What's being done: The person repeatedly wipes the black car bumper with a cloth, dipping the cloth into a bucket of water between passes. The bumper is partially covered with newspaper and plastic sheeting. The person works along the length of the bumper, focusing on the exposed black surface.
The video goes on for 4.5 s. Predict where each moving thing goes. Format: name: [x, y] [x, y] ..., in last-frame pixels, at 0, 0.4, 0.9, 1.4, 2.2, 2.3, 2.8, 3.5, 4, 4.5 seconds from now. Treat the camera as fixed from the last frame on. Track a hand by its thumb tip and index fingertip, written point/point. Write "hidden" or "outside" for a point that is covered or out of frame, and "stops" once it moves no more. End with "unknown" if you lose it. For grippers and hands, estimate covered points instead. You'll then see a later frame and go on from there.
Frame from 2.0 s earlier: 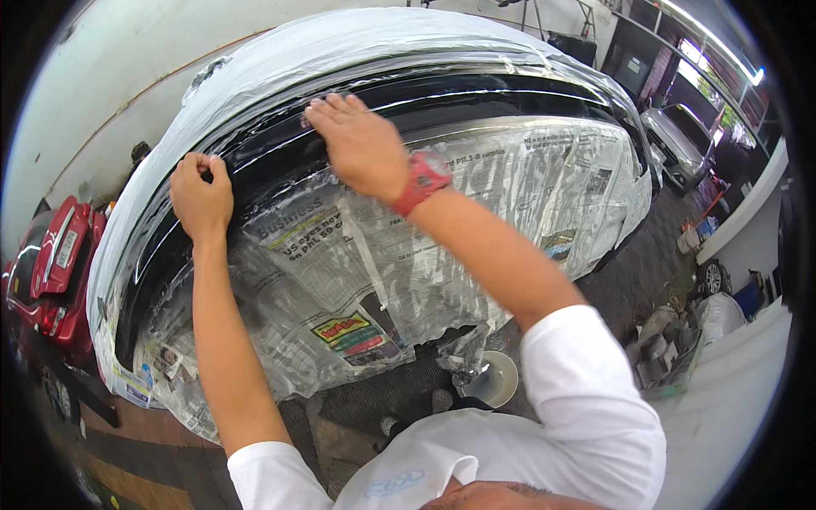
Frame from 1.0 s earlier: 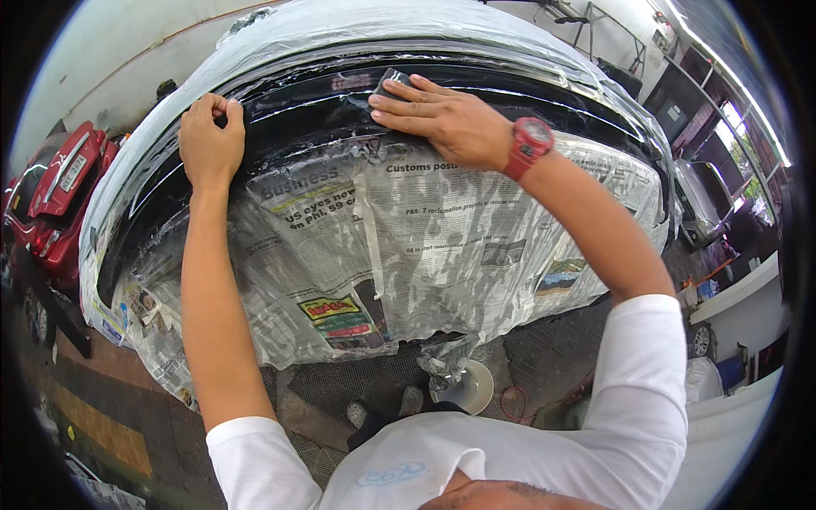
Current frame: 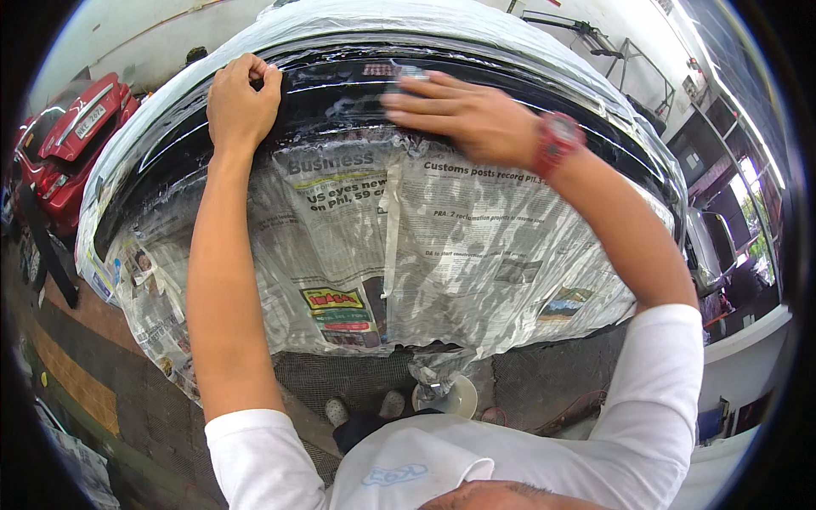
dark grey sanding pad (wiping cloth): [409, 78] [395, 78] [584, 127] [574, 125] [594, 140] [559, 124] [497, 106] [526, 111] [450, 79] [516, 122]
left hand: [272, 66]/[260, 76] [279, 63]/[265, 70] [265, 67]/[254, 75] [267, 63]/[255, 71] [270, 64]/[259, 73] [271, 63]/[261, 72] [277, 62]/[263, 73] [267, 68]/[257, 76] [327, 69]/[332, 56] [513, 107]/[569, 94]
right hand: [453, 125]/[395, 112] [430, 130]/[373, 109] [600, 114]/[591, 96] [552, 139]/[566, 115] [566, 149]/[583, 130] [535, 141]/[557, 118] [472, 126]/[490, 96] [500, 128]/[521, 103] [409, 88]/[447, 83] [617, 239]/[621, 228]

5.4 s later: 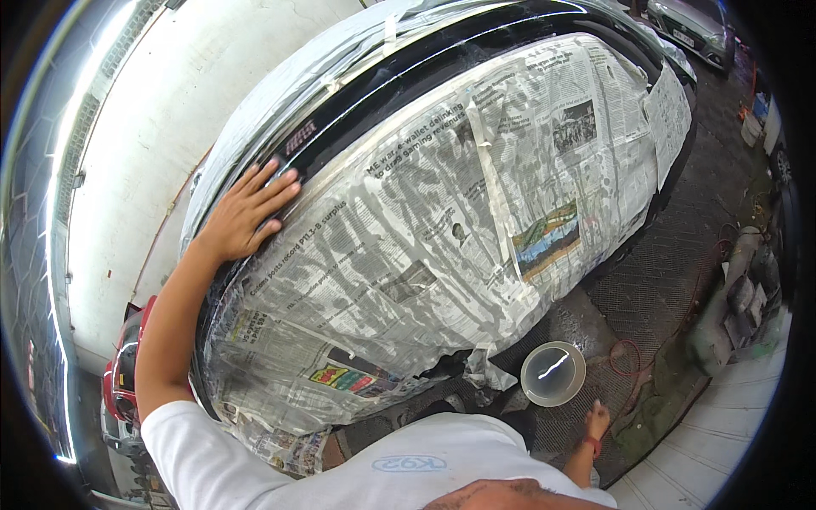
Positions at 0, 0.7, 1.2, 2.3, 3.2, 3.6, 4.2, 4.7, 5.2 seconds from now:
left hand: [286, 224]/[297, 183] [425, 106]/[443, 73] [460, 85]/[473, 60] [388, 121]/[368, 84] [469, 58]/[449, 28] [299, 172]/[273, 150] [433, 77]/[397, 49] [507, 32]/[489, 6] [506, 58]/[518, 40]
right hand: [597, 398]/[593, 407] [590, 393]/[585, 401] [574, 442]/[568, 452] [585, 396]/[585, 403] [579, 392]/[580, 398] [586, 380]/[588, 385] [570, 383]/[574, 385] [579, 401]/[583, 405] [571, 413]/[573, 418]

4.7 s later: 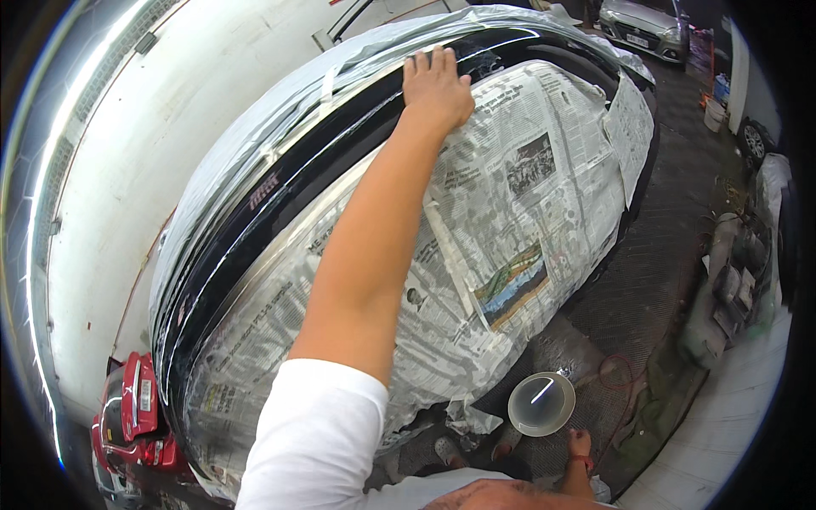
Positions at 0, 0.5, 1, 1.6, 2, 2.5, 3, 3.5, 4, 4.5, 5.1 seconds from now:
dark grey sanding pad (wiping cloth): hidden hidden hidden [310, 162] [355, 129] [372, 121] [291, 187] [274, 205] hidden hidden hidden
left hand: [461, 74]/[442, 46] [459, 102]/[473, 80] [257, 260]/[270, 223] [320, 200]/[345, 172] [355, 169]/[378, 141] [369, 155]/[394, 130] [293, 225]/[316, 193] [285, 242]/[302, 208] [240, 264]/[224, 238] [252, 234]/[237, 218] [184, 318]/[178, 305]
right hand: [571, 430]/[575, 433] [564, 442]/[567, 446] [562, 445]/[559, 454] [562, 414]/[565, 418] [561, 437]/[561, 443] [562, 425]/[563, 428] [568, 428]/[571, 432] [552, 437]/[554, 440] [559, 453]/[562, 456] [563, 420]/[567, 421] [568, 382]/[570, 386]

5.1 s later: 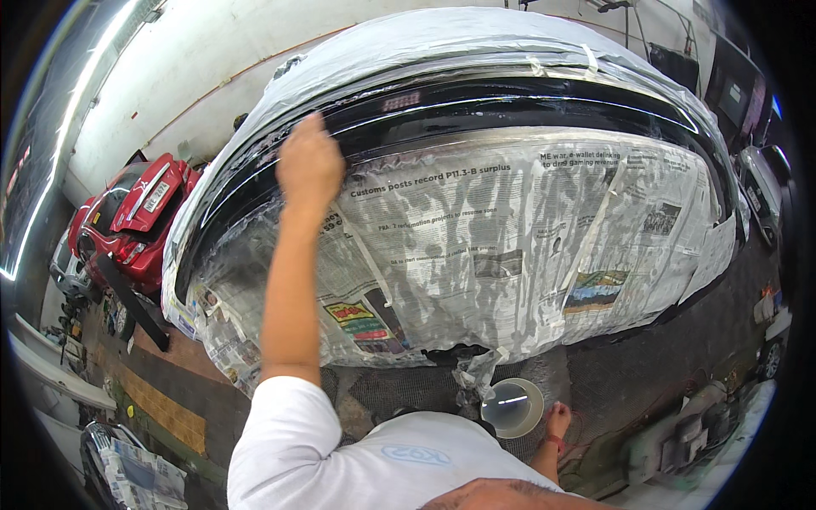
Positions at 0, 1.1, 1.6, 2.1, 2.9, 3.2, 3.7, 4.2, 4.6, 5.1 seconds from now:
dark grey sanding pad (wiping cloth): hidden hidden [648, 123] [381, 116] hidden hidden [293, 176] [535, 446] [501, 426] [495, 419]
left hand: [321, 135]/[316, 120] [297, 109]/[280, 105] [308, 105]/[287, 101] [264, 116]/[255, 107] [302, 349]/[298, 336] [311, 335]/[311, 324] [340, 299]/[343, 282] [379, 96]/[372, 74] unknown
right hand: [557, 398]/[555, 402] [447, 129]/[436, 96] [648, 112]/[644, 96] [394, 122]/[371, 101] [350, 143]/[329, 119] [322, 156]/[304, 136] [290, 204]/[274, 179] [540, 448]/[546, 439] [502, 427]/[501, 422] [488, 415]/[490, 421]

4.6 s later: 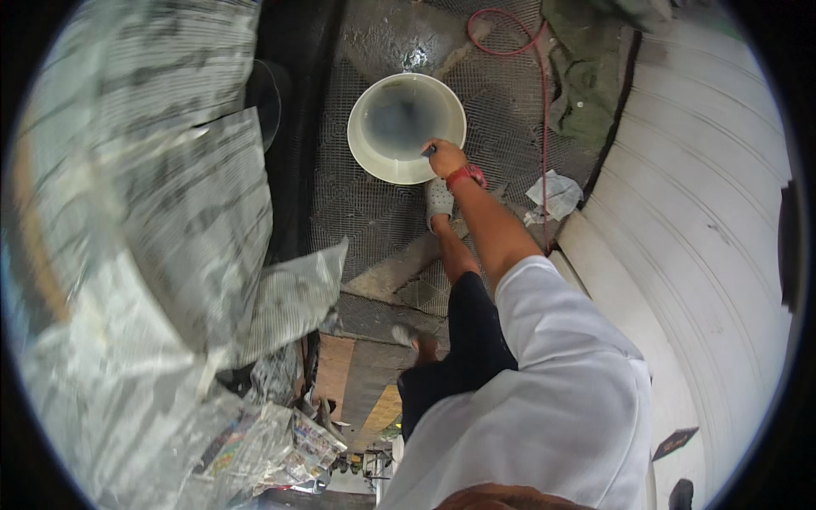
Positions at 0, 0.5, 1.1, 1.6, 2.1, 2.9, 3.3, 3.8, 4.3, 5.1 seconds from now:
dark grey sanding pad (wiping cloth): [431, 150] [421, 127] [439, 133] hidden hidden hidden hidden hidden hidden hidden
right hand: [434, 152]/[424, 146] [410, 138]/[421, 134] [428, 95]/[437, 119] unknown

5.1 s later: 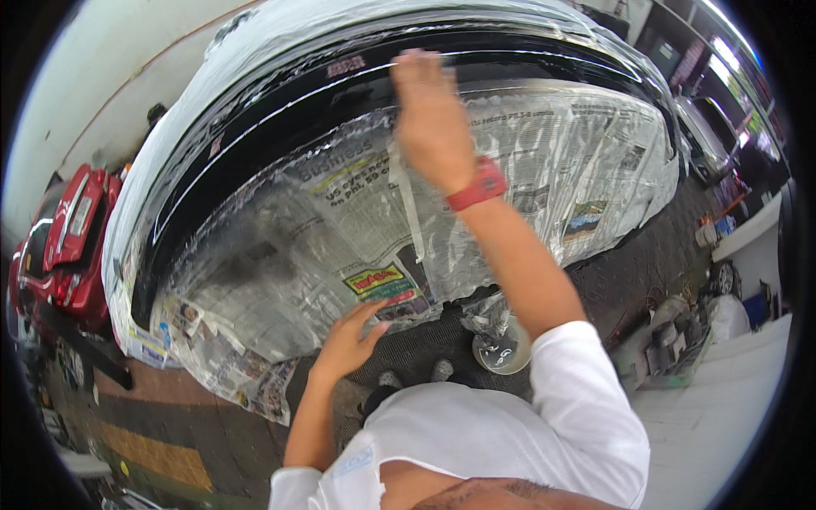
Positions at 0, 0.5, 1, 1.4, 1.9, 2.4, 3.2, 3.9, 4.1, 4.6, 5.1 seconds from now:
dark grey sanding pad (wiping cloth): hidden hidden [265, 111] [311, 92] [372, 73] [269, 128] [197, 253] [168, 341] [168, 312] [151, 259] hidden
left hand: [388, 325]/[385, 300] [388, 322]/[387, 295] [348, 337]/[345, 313] [320, 362]/[317, 343] [306, 393]/[301, 377] [255, 401]/[251, 383] [197, 377]/[199, 363] [151, 335]/[171, 308] [156, 305]/[162, 270] [163, 293]/[168, 267] [208, 220]/[227, 190]
right hand: [413, 99]/[402, 60] [344, 125]/[327, 82] [261, 157]/[239, 123] [265, 136]/[255, 117] [378, 74]/[360, 47] [278, 125]/[259, 102] [163, 264]/[150, 247] [168, 328]/[161, 299] [253, 304]/[271, 272] [393, 495]/[404, 492] [373, 454]/[377, 453]

